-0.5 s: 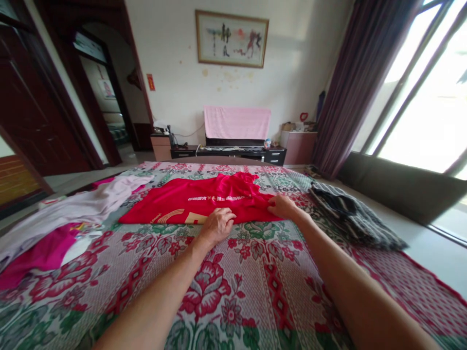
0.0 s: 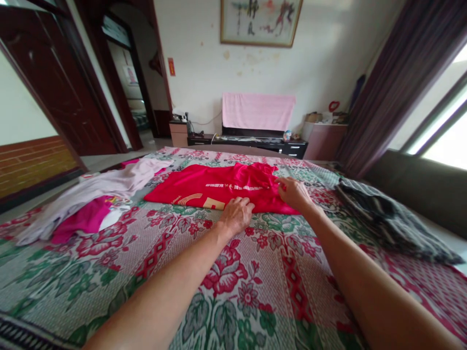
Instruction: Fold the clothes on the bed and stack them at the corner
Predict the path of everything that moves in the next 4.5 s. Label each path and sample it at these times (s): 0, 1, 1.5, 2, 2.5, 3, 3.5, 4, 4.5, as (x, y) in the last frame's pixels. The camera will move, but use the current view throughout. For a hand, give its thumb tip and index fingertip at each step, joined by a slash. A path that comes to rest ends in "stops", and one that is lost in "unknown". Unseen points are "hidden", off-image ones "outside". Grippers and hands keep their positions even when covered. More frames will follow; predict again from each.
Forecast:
red printed T-shirt: (223, 189) (229, 188) (228, 188) (231, 185) (229, 191) (227, 199) stops
left hand: (251, 211)/(252, 212) (234, 205)/(239, 204) (165, 201)/(173, 199) (162, 193)/(168, 191) (157, 200)/(158, 206) (162, 198)/(159, 205) (223, 214)/(223, 213) (227, 215)/(228, 210) (228, 215)/(228, 210)
right hand: (281, 188)/(275, 182) (271, 207)/(267, 205) (281, 214)/(270, 212) (280, 206)/(273, 207) (282, 216)/(278, 220) (291, 216)/(282, 217) (297, 204)/(298, 206) (314, 196)/(311, 198) (319, 202)/(317, 203)

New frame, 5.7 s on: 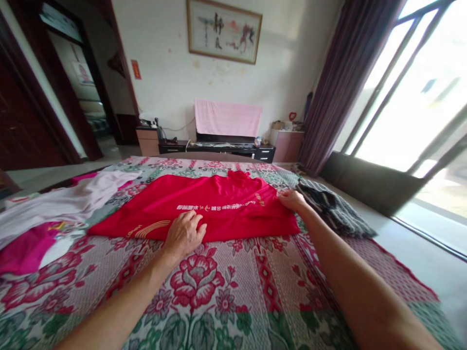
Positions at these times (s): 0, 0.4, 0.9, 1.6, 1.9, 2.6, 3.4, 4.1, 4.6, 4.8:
left hand: (204, 224)/(203, 219) (204, 224)/(202, 218) (203, 224)/(202, 218) (204, 223)/(204, 219) (204, 224)/(203, 220) (204, 224)/(203, 219) (156, 227)/(157, 225) stops

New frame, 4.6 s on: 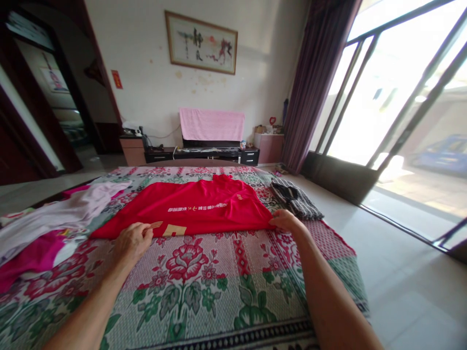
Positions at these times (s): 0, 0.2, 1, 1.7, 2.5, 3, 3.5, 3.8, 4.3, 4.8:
left hand: (150, 229)/(150, 226) (150, 229)/(150, 227) (150, 229)/(151, 227) (149, 228)/(151, 225) (119, 218)/(123, 209) (115, 216)/(119, 214) (113, 216)/(115, 214) (113, 217)/(115, 214) (113, 213)/(112, 207) (133, 218)/(130, 216)

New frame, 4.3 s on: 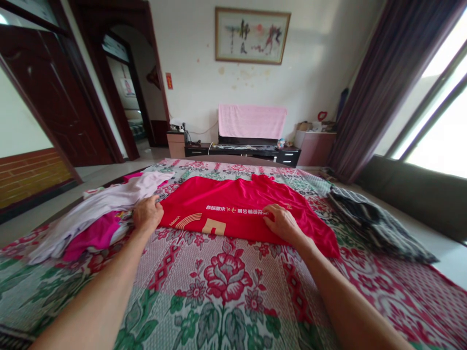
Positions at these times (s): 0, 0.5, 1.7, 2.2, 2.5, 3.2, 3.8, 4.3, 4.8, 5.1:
left hand: (158, 203)/(158, 196) (174, 210)/(171, 207) (208, 218)/(205, 214) (207, 219)/(205, 214) (208, 219)/(204, 214) (207, 219)/(204, 214) (207, 219)/(205, 214) (208, 219)/(205, 214) (215, 221)/(216, 217) (261, 246)/(264, 239)
right hand: (266, 217)/(262, 212) (270, 214)/(264, 211) (303, 208)/(298, 204) (304, 216)/(304, 220) (303, 211)/(298, 206) (288, 210)/(284, 211) (292, 206)/(288, 198) (285, 211)/(279, 208) (328, 234)/(333, 244) (331, 250)/(340, 257)

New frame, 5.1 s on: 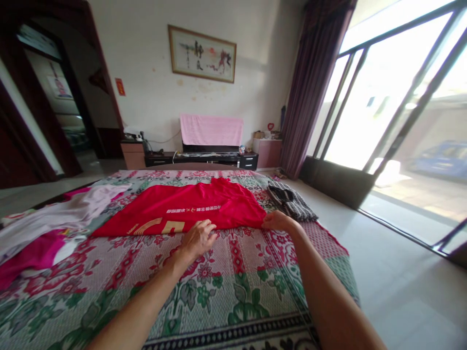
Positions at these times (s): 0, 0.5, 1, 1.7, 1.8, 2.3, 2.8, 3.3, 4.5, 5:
left hand: (214, 232)/(217, 227) (215, 234)/(217, 227) (215, 234)/(217, 228) (215, 234)/(217, 228) (215, 234)/(217, 227) (214, 234)/(216, 227) (214, 234)/(216, 227) (213, 231)/(214, 221) (124, 236)/(135, 228) (120, 229)/(128, 226)
right hand: (263, 224)/(268, 228) (260, 214)/(259, 213) unknown

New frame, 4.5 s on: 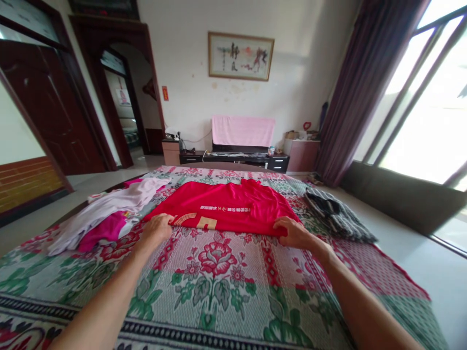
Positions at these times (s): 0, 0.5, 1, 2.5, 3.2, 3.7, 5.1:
left hand: (166, 225)/(174, 219) (163, 218)/(169, 216) (164, 219)/(169, 218) (170, 211)/(170, 215) (175, 208)/(173, 205) stops
right hand: (282, 237)/(274, 229) (299, 235)/(284, 231) (299, 229)/(289, 229) (280, 209)/(274, 208) (280, 195)/(283, 197) (278, 191)/(280, 191) (268, 188)/(267, 186)

